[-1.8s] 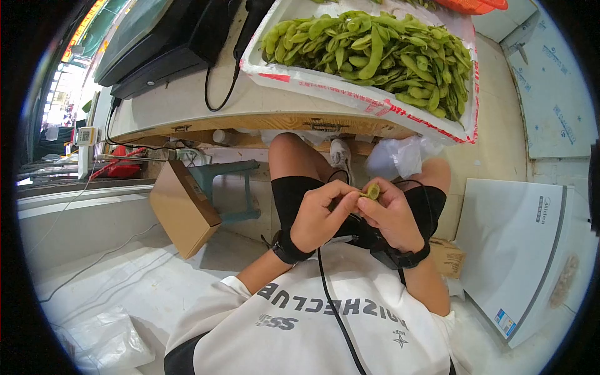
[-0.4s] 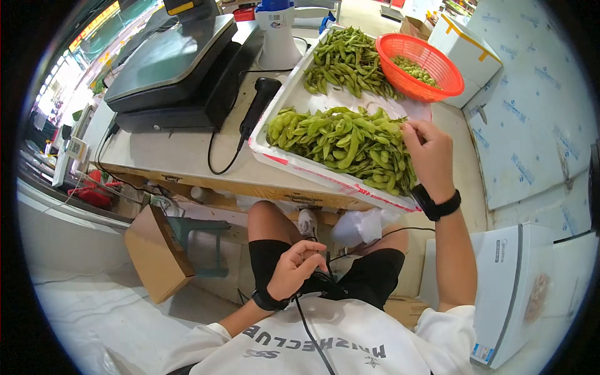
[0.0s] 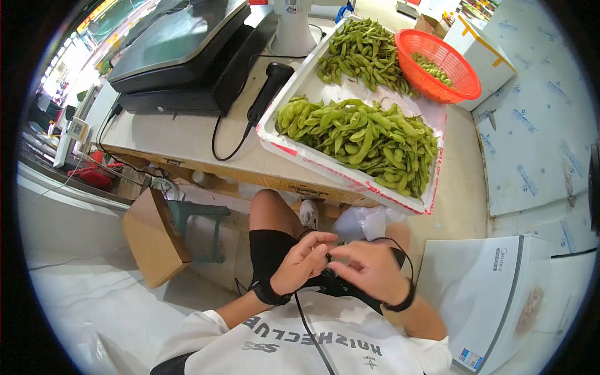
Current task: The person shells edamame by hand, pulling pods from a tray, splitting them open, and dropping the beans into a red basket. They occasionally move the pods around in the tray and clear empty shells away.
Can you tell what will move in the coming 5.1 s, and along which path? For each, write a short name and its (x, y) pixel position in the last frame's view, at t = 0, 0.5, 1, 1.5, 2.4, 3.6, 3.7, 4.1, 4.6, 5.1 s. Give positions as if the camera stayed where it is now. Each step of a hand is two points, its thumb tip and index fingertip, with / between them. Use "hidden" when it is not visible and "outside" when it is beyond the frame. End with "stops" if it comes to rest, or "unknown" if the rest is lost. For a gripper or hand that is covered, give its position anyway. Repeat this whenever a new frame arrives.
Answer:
green edamame pod: hidden (332, 261) (340, 244) (340, 241) (344, 246) (338, 241) (340, 242) (345, 246) (345, 255) hidden
left hand: (322, 247)/(334, 240) (329, 244)/(342, 240) (334, 253)/(332, 249) (333, 252)/(332, 249) (337, 259)/(336, 254) (332, 248)/(332, 244) (331, 248)/(332, 243) (332, 253)/(333, 248) (334, 256)/(336, 250) (323, 253)/(330, 241)
right hand: (337, 266)/(336, 255) (339, 259)/(339, 256) (344, 251)/(342, 247) (342, 251)/(339, 249) (345, 252)/(348, 255) (347, 249)/(341, 246) (339, 251)/(337, 249) (339, 252)/(340, 251) (355, 249)/(351, 249) (447, 123)/(444, 125)

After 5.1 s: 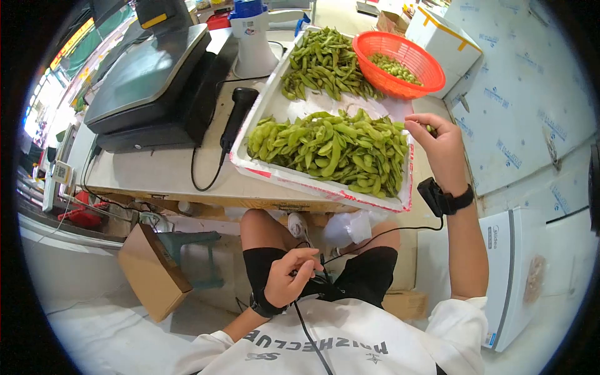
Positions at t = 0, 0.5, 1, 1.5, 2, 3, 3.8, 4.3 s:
green edamame pod: hidden hidden hidden hidden hidden (336, 255) (350, 324) (347, 304)
green edamame pod: hidden hidden hidden hidden hidden hidden (333, 313) (320, 313)
left hand: (311, 264)/(316, 252) (291, 249)/(297, 239) (279, 237)/(285, 229) (279, 234)/(284, 226) (278, 236)/(283, 229) (296, 242)/(321, 239) (345, 313)/(349, 315) (339, 313)/(340, 307)
right hand: (410, 122)/(408, 124) (426, 74)/(417, 71) (380, 29)/(386, 36) (316, 80)/(322, 64) (318, 79)/(321, 69) (346, 267)/(338, 253) (354, 314)/(359, 305) (351, 310)/(343, 305)

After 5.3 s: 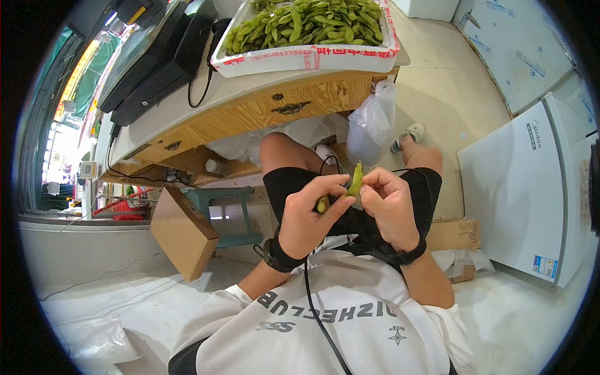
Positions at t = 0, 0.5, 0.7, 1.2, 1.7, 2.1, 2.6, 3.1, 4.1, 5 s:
green edamame pod: (355, 180) (349, 183) (348, 181) (357, 196) (349, 188) (347, 190) (344, 182) (354, 185) (362, 160) (274, 22)
green edamame pod: (322, 205) (313, 196) (311, 192) (322, 217) (327, 213) (316, 209) (318, 210) (308, 199) (321, 189) (251, 58)
left hand: (353, 201)/(348, 185) (339, 189)/(346, 190) (334, 186)/(344, 190) (342, 207)/(347, 203) (339, 199)/(339, 190) (334, 196)/(334, 191) (335, 193)/(334, 185) (335, 188)/(336, 190) (344, 173)/(344, 172) (263, 40)/(262, 36)
right hand: (361, 188)/(360, 189) (353, 192)/(352, 192) (355, 190)/(355, 191) (350, 206)/(355, 204) (356, 189)/(346, 189) (347, 193)/(342, 191) (349, 190)/(343, 193) (352, 193)/(346, 191) (350, 173)/(350, 172) (345, 62)/(329, 66)

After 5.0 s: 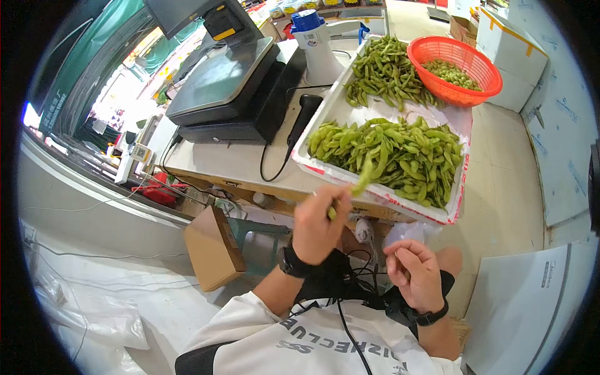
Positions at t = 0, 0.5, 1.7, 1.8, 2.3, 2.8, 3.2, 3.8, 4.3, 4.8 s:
green edamame pod: (332, 214) (333, 150) (353, 247) (353, 248) (356, 246) (369, 263) (358, 250) (358, 252) (363, 253) (372, 261)
handful of shelled edamame beans: hidden (400, 275) (406, 255) (406, 255) (404, 256) (408, 254) (405, 254) (400, 254) stops
left hand: (347, 197)/(347, 190) (353, 136)/(353, 129) (380, 251)/(378, 248) (380, 251)/(379, 247) (379, 252)/(377, 251) (386, 253)/(386, 244) (382, 247)/(383, 244) (381, 249)/(385, 245) (379, 247)/(380, 243) (383, 251)/(384, 242)
right hand: (403, 249)/(390, 242) (401, 261)/(392, 268) (392, 252)/(390, 249) (392, 252)/(389, 248) (392, 254)/(391, 255) (395, 250)/(395, 251) (389, 246)/(390, 248) (389, 247)/(387, 250) (385, 250)/(383, 249) (390, 250)/(386, 245)

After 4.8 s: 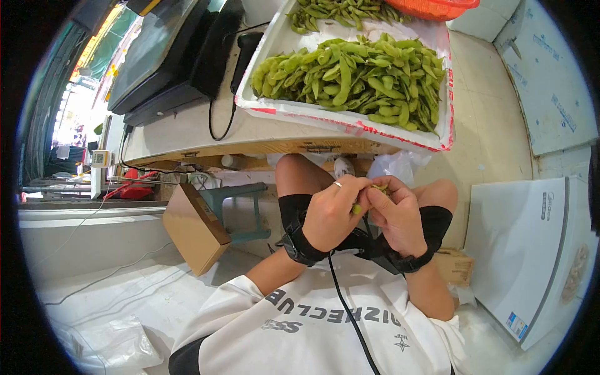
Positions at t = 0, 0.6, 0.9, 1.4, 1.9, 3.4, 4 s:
green edamame pod: (380, 187) (355, 162) hidden hidden hidden hidden hidden
green edamame pod: (356, 209) (339, 187) (243, 92) (221, 117) hidden (357, 228) (319, 209)
handful of shelled edamame beans: (385, 195) (385, 193) (381, 230) hidden hidden (381, 223) (343, 215)
left hand: (367, 194)/(367, 183) (343, 168)/(341, 157) (249, 74)/(247, 70) (249, 98)/(249, 89) (280, 185)/(288, 170) (345, 235)/(350, 228) (312, 219)/(318, 212)
right hand: (376, 191)/(370, 186) (389, 190)/(377, 184) (366, 209)/(360, 218) (278, 291)/(284, 284) (270, 313)/(273, 307) (361, 224)/(361, 226) (326, 214)/(328, 215)

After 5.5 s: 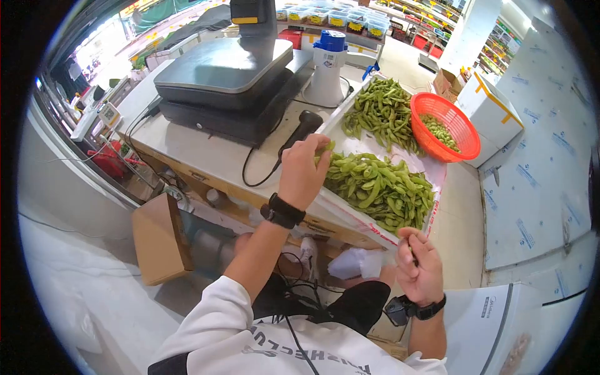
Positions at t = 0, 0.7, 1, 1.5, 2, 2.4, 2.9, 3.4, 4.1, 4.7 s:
small bunch of edamame pods: hidden hidden hidden hidden hidden (390, 86) (401, 69) (367, 143) (332, 288) (342, 273)
left hand: (326, 154)/(327, 143) (289, 249)/(296, 245) (274, 246)/(280, 241) (275, 239)/(280, 235) (269, 240)/(272, 233) (266, 240)/(271, 236) (268, 240)/(274, 237) (286, 229)/(302, 215) (321, 278)/(348, 299) (331, 289)/(339, 299)
right hand: (418, 233)/(408, 245) (464, 111)/(459, 109) (453, 113)/(447, 114) (385, 113)/(376, 89) (385, 108)/(373, 95) (386, 94)/(388, 84) (397, 71)/(398, 69) (374, 146)/(369, 128) (336, 286)/(333, 276) (353, 266)/(349, 256)

